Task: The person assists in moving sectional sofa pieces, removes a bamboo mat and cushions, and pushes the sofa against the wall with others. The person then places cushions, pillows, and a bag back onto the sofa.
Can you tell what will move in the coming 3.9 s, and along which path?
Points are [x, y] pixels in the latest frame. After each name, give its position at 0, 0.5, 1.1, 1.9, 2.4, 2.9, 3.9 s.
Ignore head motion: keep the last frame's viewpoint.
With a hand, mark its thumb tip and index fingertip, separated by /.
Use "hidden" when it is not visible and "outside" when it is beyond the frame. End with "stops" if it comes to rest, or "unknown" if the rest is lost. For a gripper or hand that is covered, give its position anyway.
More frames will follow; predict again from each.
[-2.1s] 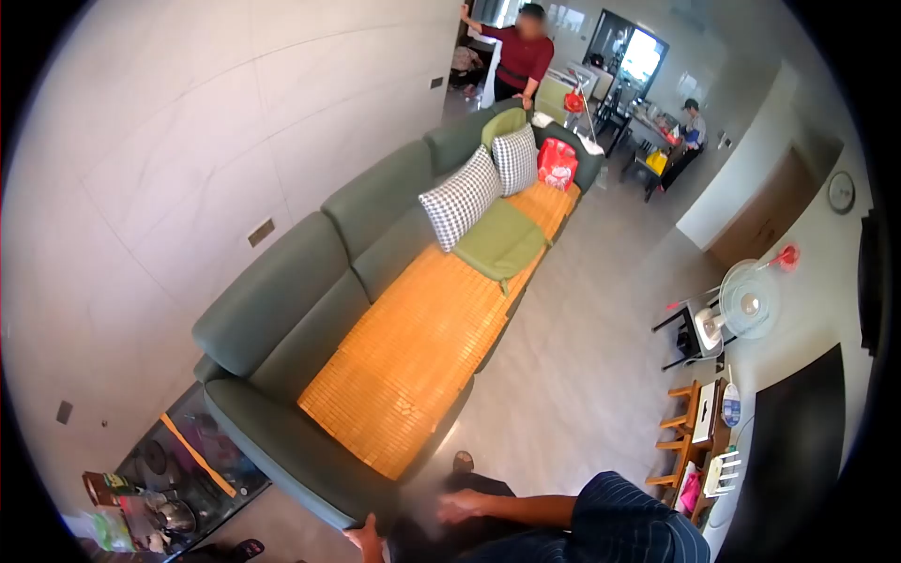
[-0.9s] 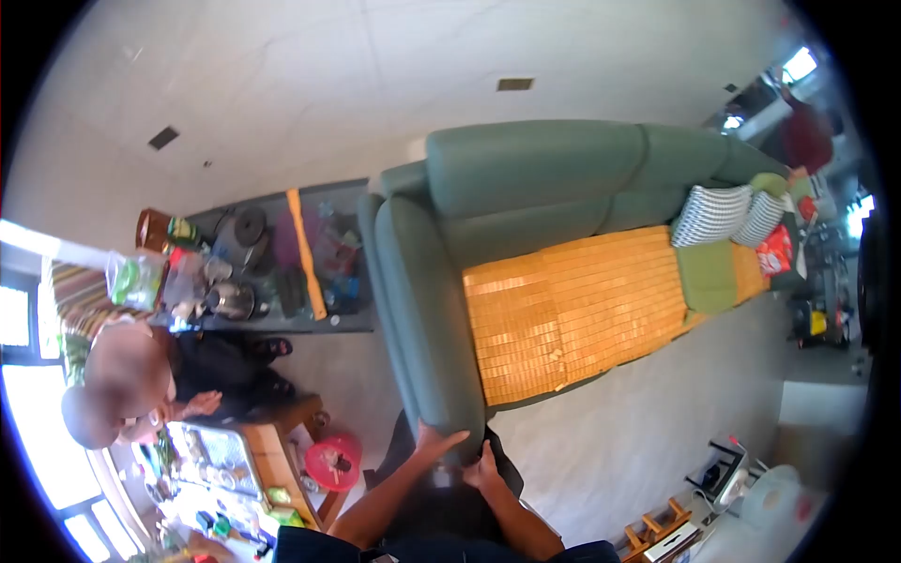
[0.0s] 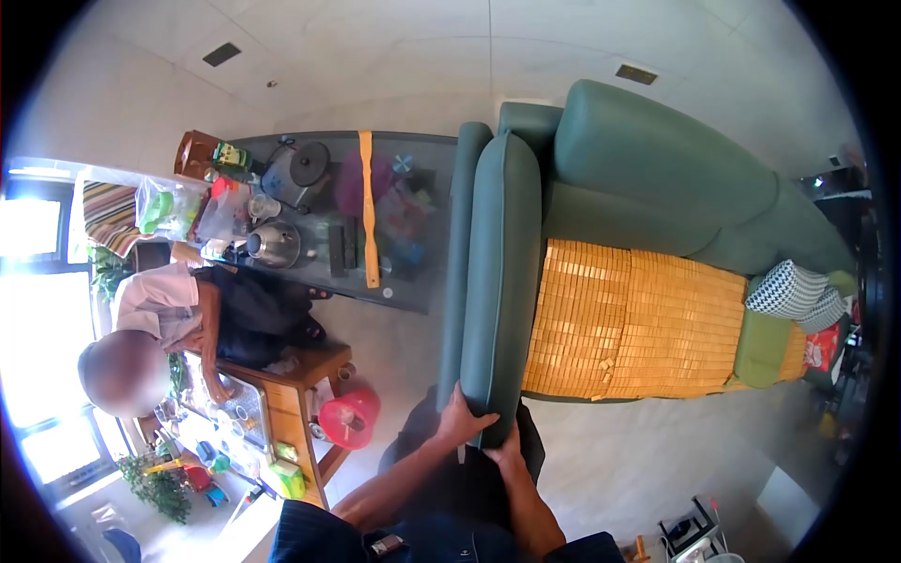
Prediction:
green two-seat sofa section with left armrest: [626, 242] [674, 242] [635, 214] stops
left hand: [496, 417]/[458, 382] [500, 358]/[468, 323] [480, 346]/[453, 343] [510, 365]/[467, 346] [507, 364]/[456, 349] [502, 360]/[447, 342] [495, 356]/[451, 334]
right hand: [512, 413]/[494, 406] [519, 381]/[488, 386] [660, 404]/[635, 405] [689, 393]/[675, 399] [664, 355]/[648, 370] [563, 331]/[557, 336] [638, 354]/[620, 361]

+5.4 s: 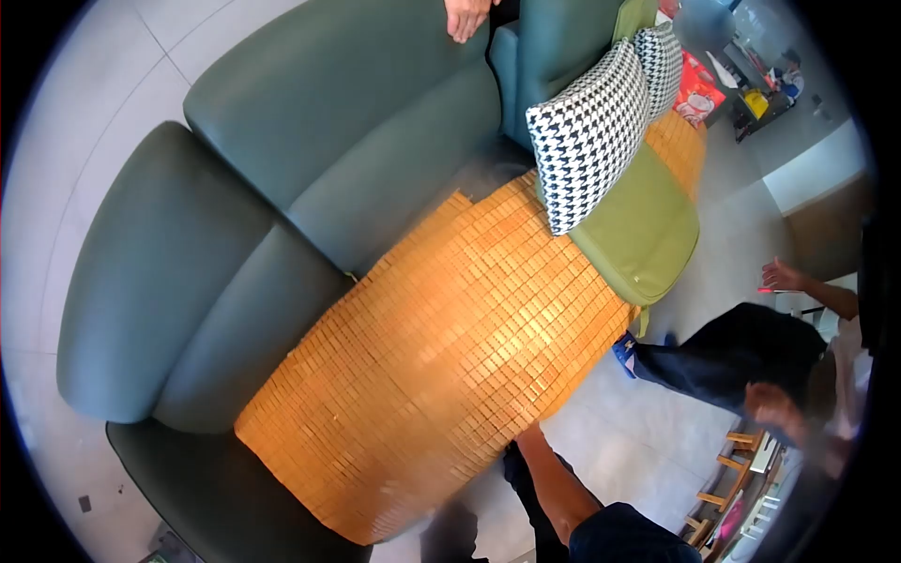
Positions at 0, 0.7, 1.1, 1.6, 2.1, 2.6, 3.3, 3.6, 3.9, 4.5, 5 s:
green two-seat sofa section with left armrest: [331, 267] [294, 261] [285, 269] [281, 266] [275, 262] [276, 259] [260, 263] [209, 279] [186, 318] [176, 313] [210, 265]
left hand: outside/[244, 562] outside outside outside outside outside outside outside outside outside outside
right hand: [537, 392]/[516, 382] [516, 377]/[493, 372] [518, 377]/[493, 374] [502, 356]/[480, 356] [490, 332]/[469, 335] [487, 322]/[467, 327] [476, 340]/[459, 349] [449, 451]/[450, 459] [311, 529]/[328, 527] [277, 554]/[289, 554] outside

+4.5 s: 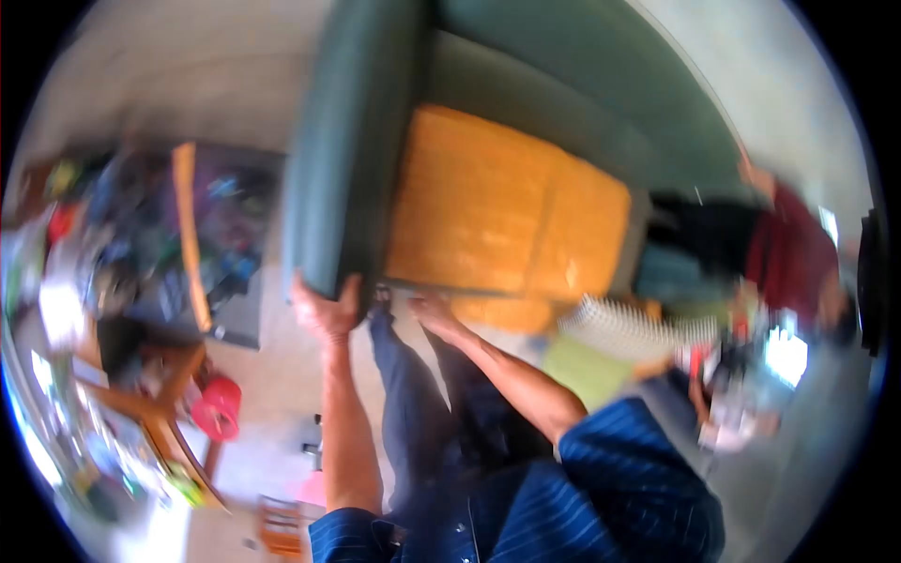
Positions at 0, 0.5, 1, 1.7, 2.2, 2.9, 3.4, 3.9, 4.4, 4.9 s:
green two-seat sofa section with left armrest: [528, 127] [585, 161] [555, 125] stops
long houndstooth pillow: [633, 331] [633, 331] [633, 331] [500, 342] [515, 374] [536, 237] [503, 221] stops
left hand: [352, 278]/[297, 270] [357, 282]/[309, 274] [359, 282]/[304, 274] [325, 270]/[312, 244] [369, 281]/[318, 274] [344, 271]/[291, 257] [349, 274]/[296, 263] [422, 375]/[405, 359] [516, 406]/[505, 393] [518, 355]/[510, 334]
right hand: [411, 303]/[411, 309] [454, 389]/[449, 396] [505, 411]/[487, 416] [481, 350]/[498, 361] [520, 394]/[526, 387] [568, 369]/[565, 368] [480, 403]/[477, 406] [540, 401]/[543, 402] [571, 395]/[573, 395] [568, 385]/[580, 380]

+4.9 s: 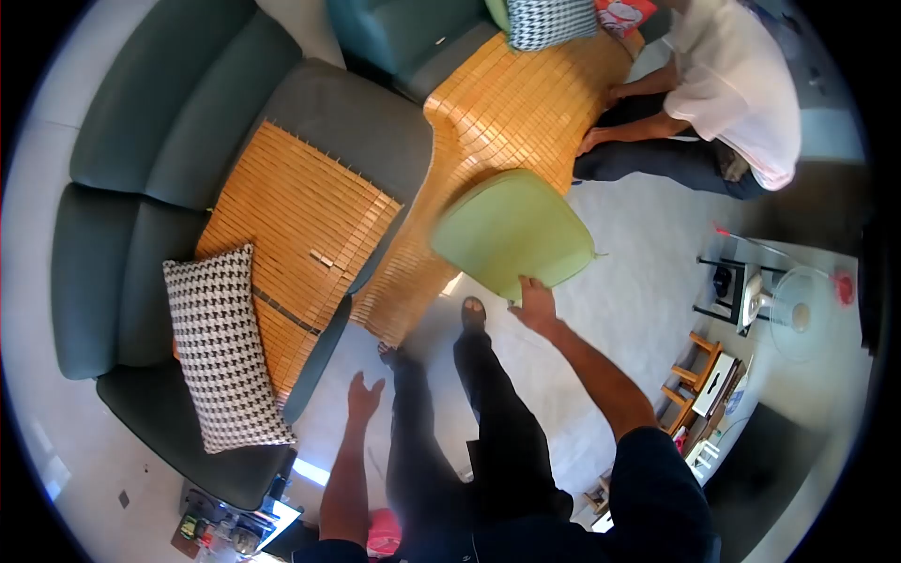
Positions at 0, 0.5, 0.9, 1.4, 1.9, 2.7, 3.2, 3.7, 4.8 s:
flat green seat cushion: [512, 235] [510, 244] [543, 322] [569, 355] [571, 321] [537, 255] [542, 229] [551, 240] [541, 242]
long bamboo seat mat: [479, 148] [485, 159] [491, 143] [469, 143] [422, 107] [418, 112] [428, 107] [402, 125] [399, 121]
left hand: [383, 381]/[361, 371] [396, 266]/[375, 260] [435, 295]/[433, 293] [442, 259]/[431, 249] [229, 155]/[232, 163] [200, 200]/[193, 203] [198, 202]/[176, 183] [200, 206]/[196, 216] [202, 197]/[199, 206]
right hand: [511, 304]/[521, 275] [497, 209]/[494, 203] [560, 313]/[561, 305] [607, 366]/[615, 357] [613, 337]/[627, 327] [594, 270]/[610, 253] [600, 225]/[613, 208] [604, 235]/[616, 216] [592, 239]/[605, 219]

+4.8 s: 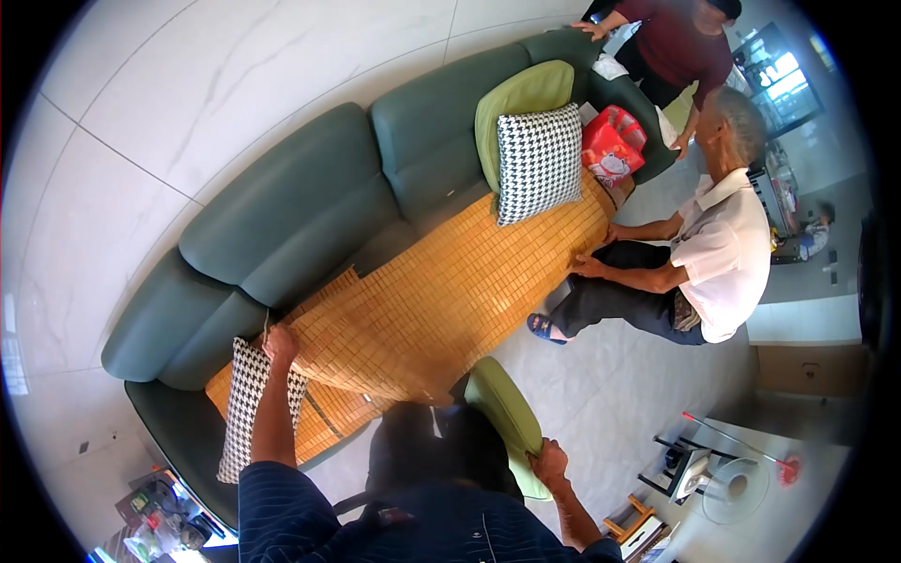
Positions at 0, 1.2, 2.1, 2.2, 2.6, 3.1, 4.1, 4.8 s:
green two-seat sofa section with left armrest: [253, 307] [253, 307] [253, 307] [253, 307] [314, 156] [330, 137] [256, 309] [256, 309]
green sofa section with right armrest: [458, 155] [458, 155] [458, 155] [458, 155] [452, 145] [449, 143] [456, 136] [456, 136]
flat green seat cushion: [508, 426] [476, 314] [430, 282] stops
long bamboo seat mat: [443, 293] [371, 342] [475, 271] stops
left hand: [292, 329]/[286, 330] [309, 332]/[302, 319] [371, 175]/[341, 145] [390, 134]/[356, 100] [394, 110]/[360, 81] [389, 102]/[367, 90] [397, 93]/[378, 75] [402, 89]/[379, 71]
right hand: [529, 455]/[542, 446] [546, 355]/[547, 338] [495, 202]/[502, 194] [491, 170]/[493, 170] [425, 126]/[438, 119] [415, 111]/[425, 104] [458, 170]/[462, 168] [501, 238]/[501, 242]

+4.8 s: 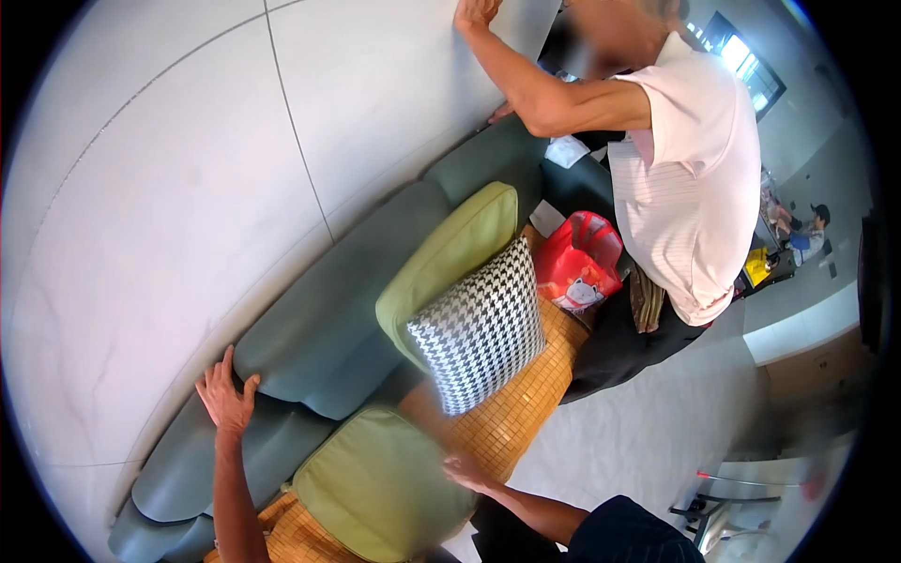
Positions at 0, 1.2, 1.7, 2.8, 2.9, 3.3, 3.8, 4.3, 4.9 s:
long houndstooth pillow: outside outside outside outside outside outside outside outside [425, 451]
left hand: [260, 375]/[228, 348] [269, 413]/[241, 393] outside outside outside outside outside outside outside
right hand: [443, 468]/[445, 467] [504, 526]/[506, 525] [460, 554]/[464, 554] outside outside outside outside outside outside

